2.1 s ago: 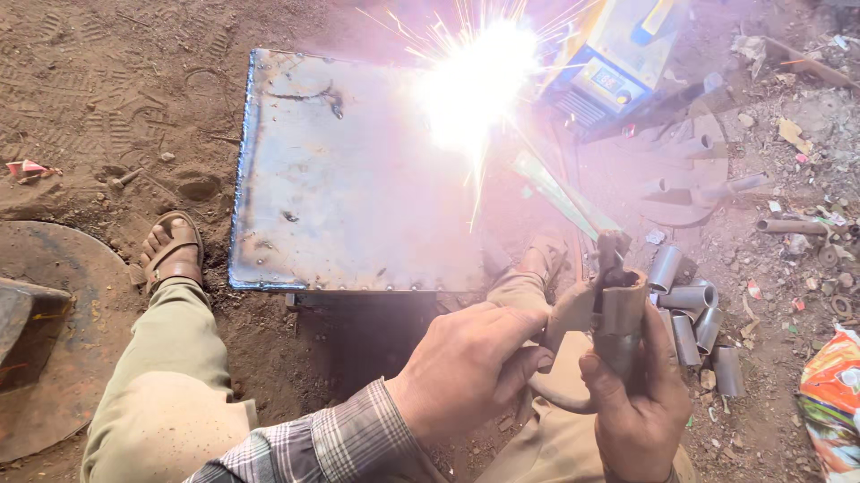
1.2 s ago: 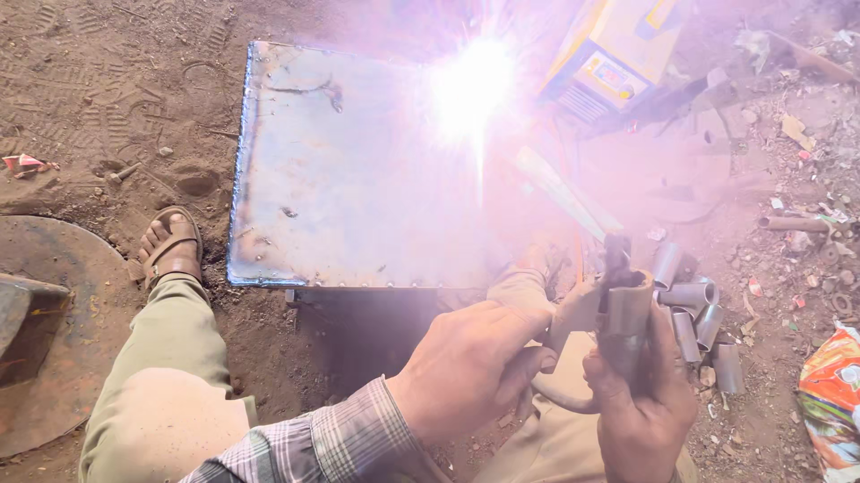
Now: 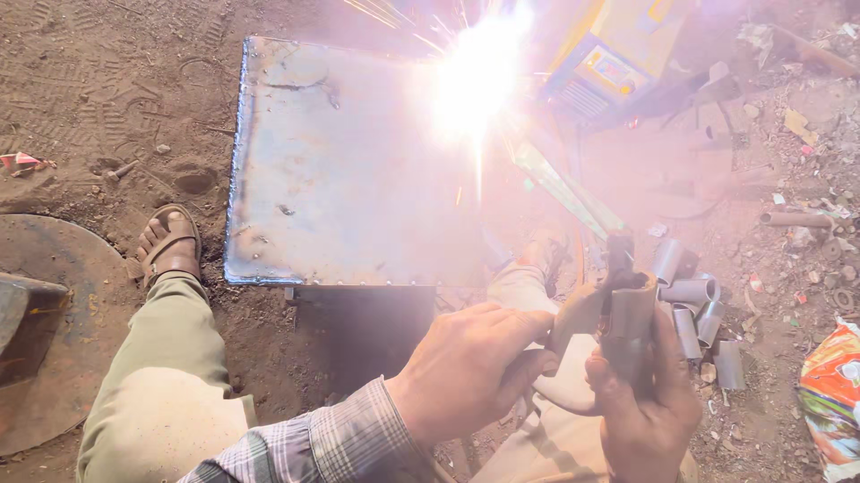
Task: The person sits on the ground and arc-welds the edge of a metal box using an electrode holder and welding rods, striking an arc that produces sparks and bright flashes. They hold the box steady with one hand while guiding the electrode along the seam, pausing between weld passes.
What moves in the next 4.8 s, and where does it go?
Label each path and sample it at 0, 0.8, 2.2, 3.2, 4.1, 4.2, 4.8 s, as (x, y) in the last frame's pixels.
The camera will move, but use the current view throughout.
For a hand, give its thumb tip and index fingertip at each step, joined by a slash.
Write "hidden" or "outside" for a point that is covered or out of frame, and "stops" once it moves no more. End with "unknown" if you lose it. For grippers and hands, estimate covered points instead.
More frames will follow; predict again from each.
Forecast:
left hand: (546, 367)/(550, 327) (550, 369)/(553, 328) (553, 379)/(553, 347) (548, 378)/(546, 351) stops

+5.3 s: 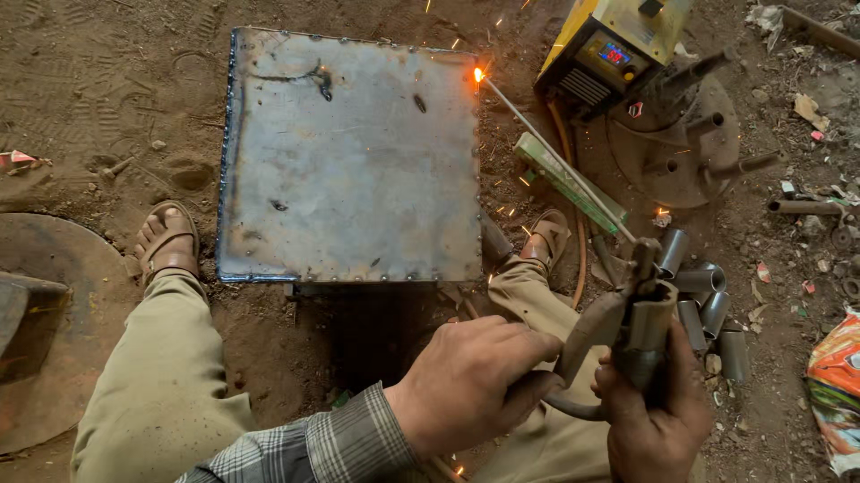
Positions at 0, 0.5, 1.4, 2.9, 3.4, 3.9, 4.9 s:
electrode holder with welding rod: (640, 326) (637, 324) (638, 331) (628, 339) (628, 344) stops
left hand: (550, 388)/(555, 355) (548, 383)/(552, 355) (553, 391)/(554, 359) (555, 400)/(550, 364) (549, 399)/(543, 369) (552, 405)/(545, 378) (551, 405)/(549, 374)
right hand: (610, 370)/(667, 316) (609, 371)/(662, 320) (609, 376)/(657, 320) (596, 382)/(652, 332) (597, 385)/(650, 332) (597, 388)/(649, 337) (601, 392)/(649, 337)

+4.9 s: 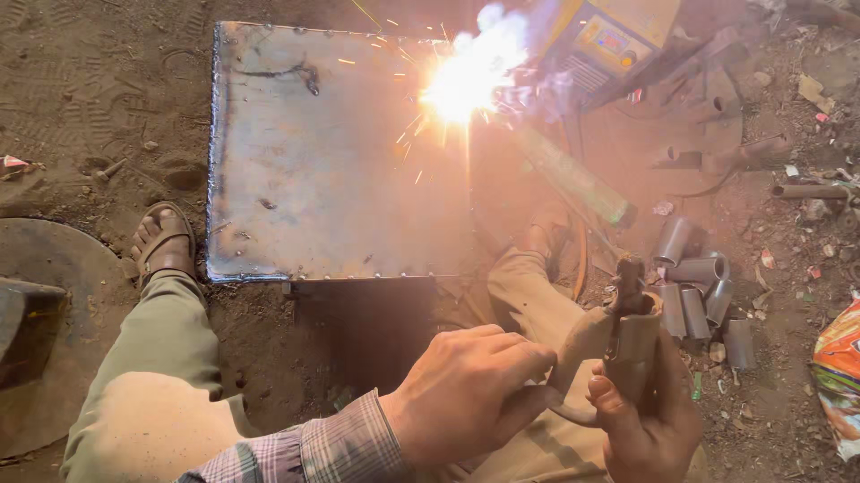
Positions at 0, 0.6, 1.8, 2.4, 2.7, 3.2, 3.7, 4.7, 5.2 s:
electrode holder with welding rod: (629, 338) (635, 350) (639, 346) (634, 344) (633, 344) (665, 313) (648, 363) hidden hidden
left hand: (549, 399)/(546, 368) (555, 414)/(554, 376) (554, 411)/(551, 375) (553, 408)/(546, 380) (555, 410)/(551, 373) (443, 409)/(438, 400) outside unknown
right hand: (600, 384)/(649, 328) (605, 387)/(653, 335) (610, 388)/(668, 337) (604, 390)/(656, 333) (605, 390)/(656, 334) (620, 345)/(643, 315) (611, 366)/(648, 338) (602, 273)/(618, 235) (611, 283)/(637, 236)

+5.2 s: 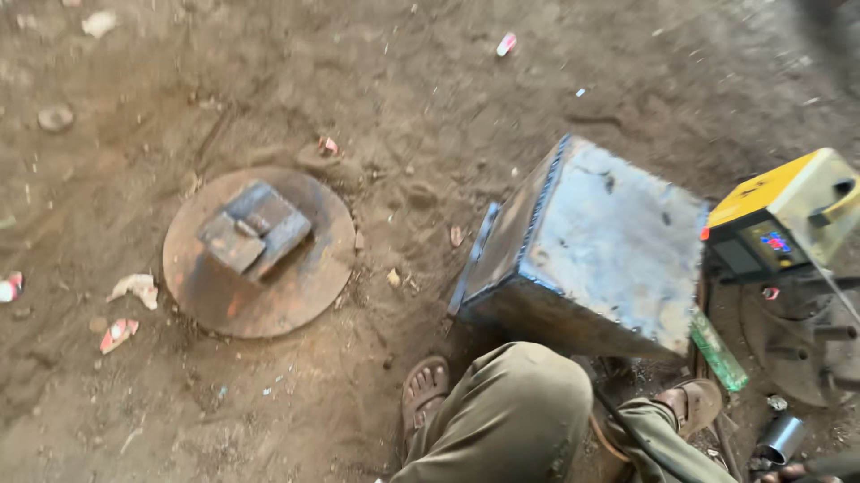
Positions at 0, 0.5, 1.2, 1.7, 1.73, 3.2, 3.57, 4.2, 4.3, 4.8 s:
right hand: (783, 429)/(813, 401) (843, 449)/outside outside outside outside outside outside outside outside outside

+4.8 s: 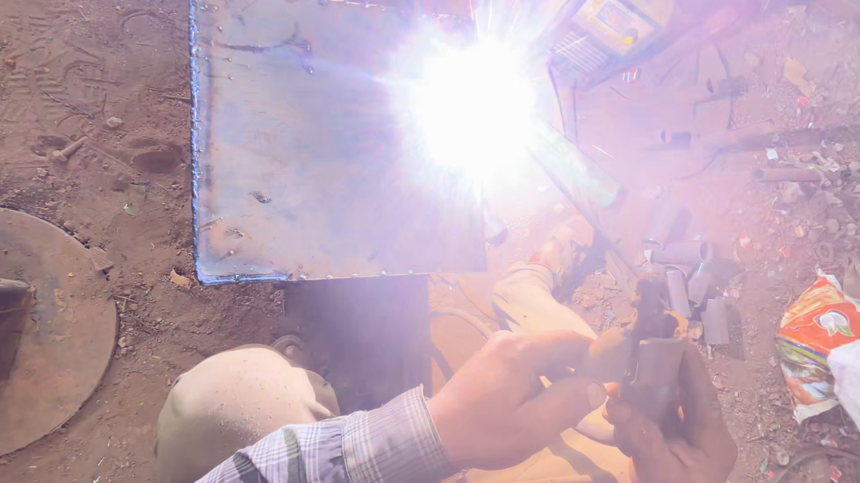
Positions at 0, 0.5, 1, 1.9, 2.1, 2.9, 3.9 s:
left hand: (592, 394)/(605, 378) (594, 403)/(596, 384) (590, 395)/(599, 374) (594, 402)/(596, 380) (590, 390)/(597, 368) (582, 380)/(585, 370) (584, 400)/(595, 367)

